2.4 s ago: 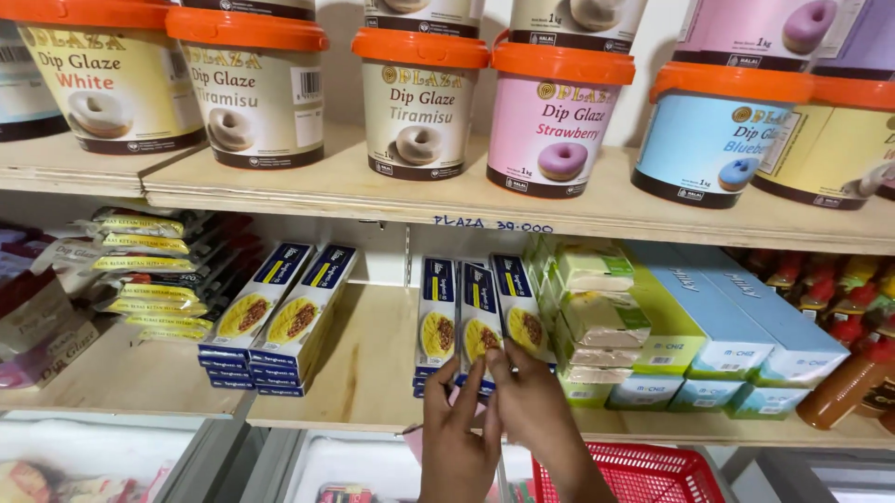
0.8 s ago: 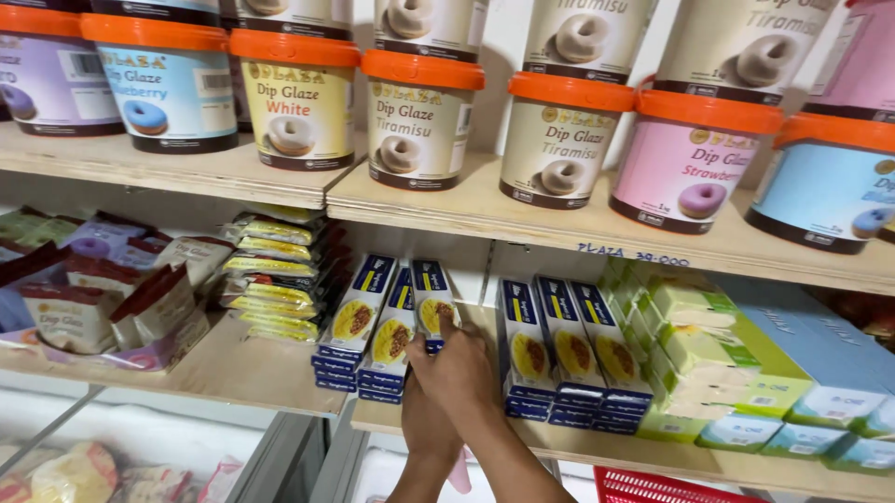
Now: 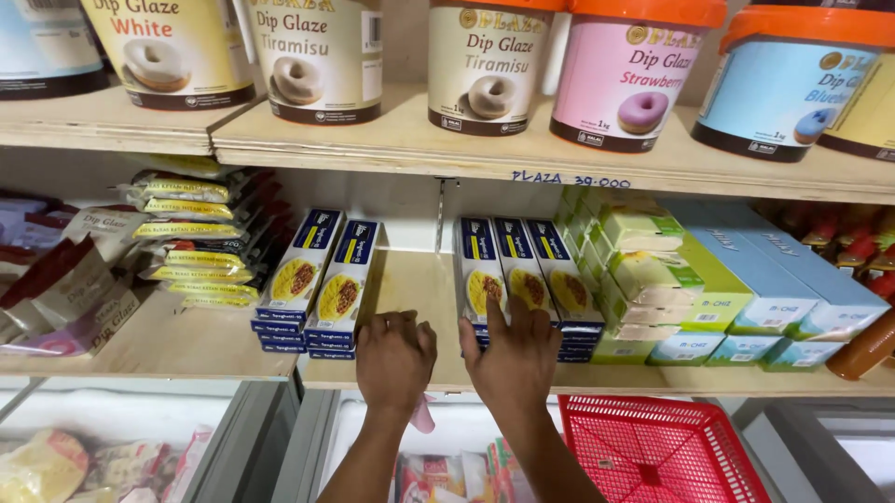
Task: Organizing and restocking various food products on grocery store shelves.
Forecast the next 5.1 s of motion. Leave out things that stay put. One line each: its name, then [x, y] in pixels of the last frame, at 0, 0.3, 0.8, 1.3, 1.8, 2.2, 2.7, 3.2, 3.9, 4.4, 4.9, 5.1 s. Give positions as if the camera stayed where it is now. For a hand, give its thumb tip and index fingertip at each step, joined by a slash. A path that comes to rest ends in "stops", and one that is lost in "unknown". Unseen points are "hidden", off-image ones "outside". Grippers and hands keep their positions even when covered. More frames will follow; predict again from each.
blue spaghetti box: [301, 264] [301, 264] [301, 264] [295, 263] [417, 227] [537, 250] [560, 262] [565, 268] stops
blue spaghetti box: [344, 279] [344, 279] [344, 279] [344, 279] [344, 279] [344, 279] [344, 279] [344, 279] [355, 266] [522, 261] stops
left hand: [422, 325]/[409, 317] [421, 324]/[408, 317] [411, 326]/[400, 315] [413, 325]/[405, 316] [414, 324]/[406, 321] [425, 329]/[413, 331] [429, 328]/[414, 335] [422, 327]/[411, 326] [416, 333]/[392, 304] [425, 330]/[415, 328] stops
right hand: [465, 325]/[493, 297] [461, 313]/[490, 282] [271, 340]/[304, 273] [281, 324]/[255, 298] [419, 292]/[395, 259] [538, 307]/[526, 280] [560, 319]/[550, 282] [467, 303]/[477, 276] [330, 311]/[335, 277] [505, 302]/[516, 273] [511, 306]/[518, 287] [476, 300]/[496, 276]

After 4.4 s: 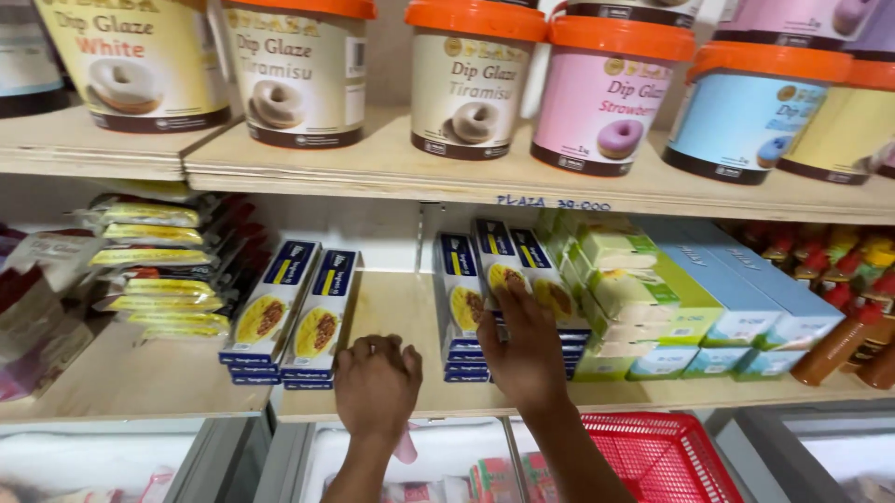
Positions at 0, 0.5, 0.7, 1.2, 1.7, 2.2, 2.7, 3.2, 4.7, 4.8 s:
blue spaghetti box: [320, 313] [320, 313] [320, 313] [323, 299] [358, 272] [459, 279] stops
blue spaghetti box: [271, 300] [271, 300] [271, 300] [271, 300] [271, 300] [271, 300] [271, 300] [271, 300] [534, 268] [535, 264]
left hand: [407, 347]/[397, 346] [406, 348]/[394, 347] [402, 346]/[391, 343] [401, 352]/[371, 333] [407, 354]/[391, 356] [408, 350]/[395, 350] [406, 350]/[392, 351] [404, 345]/[394, 344] [406, 351]/[393, 354] [407, 350]/[394, 353]
right hand: [489, 316]/[498, 286] [494, 319]/[500, 300] [460, 314]/[479, 290] [291, 392]/[278, 327] [373, 298]/[359, 265] [484, 342]/[481, 308] [468, 348]/[457, 314] [234, 377]/[254, 305] [519, 321]/[518, 291] [526, 319]/[524, 287]

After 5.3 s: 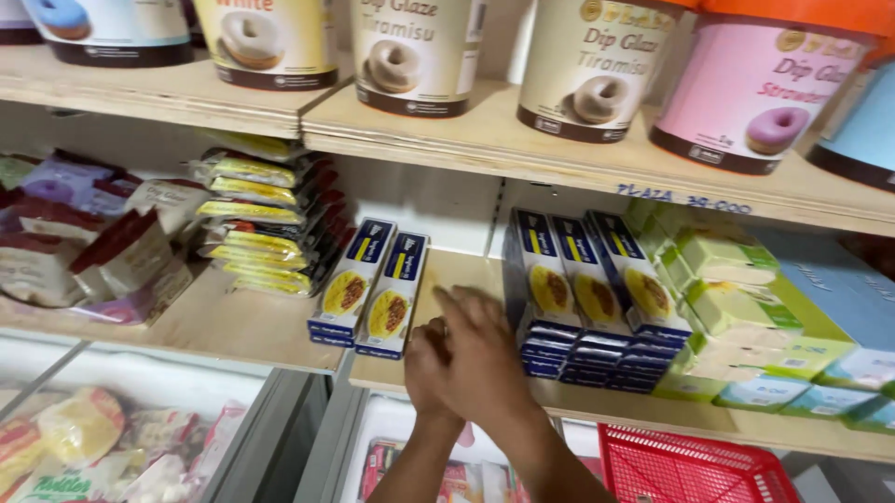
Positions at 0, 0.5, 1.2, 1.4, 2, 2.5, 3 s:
blue spaghetti box: [351, 277] [347, 272] [531, 248] [593, 265] [580, 268] stops
blue spaghetti box: [393, 296] [393, 296] [393, 296] [393, 296] [393, 296] [394, 269] [408, 267]
left hand: [472, 341]/[459, 339] [470, 338]/[461, 335] [471, 342]/[461, 335] [476, 342]/[462, 343] [473, 338]/[458, 337] [429, 339]/[414, 327] [464, 346]/[449, 330]
right hand: [425, 337]/[444, 287] [308, 346]/[306, 319] [514, 308]/[519, 291] [571, 316]/[572, 305] [524, 312]/[540, 280] [364, 341]/[356, 292] [398, 312]/[395, 303]

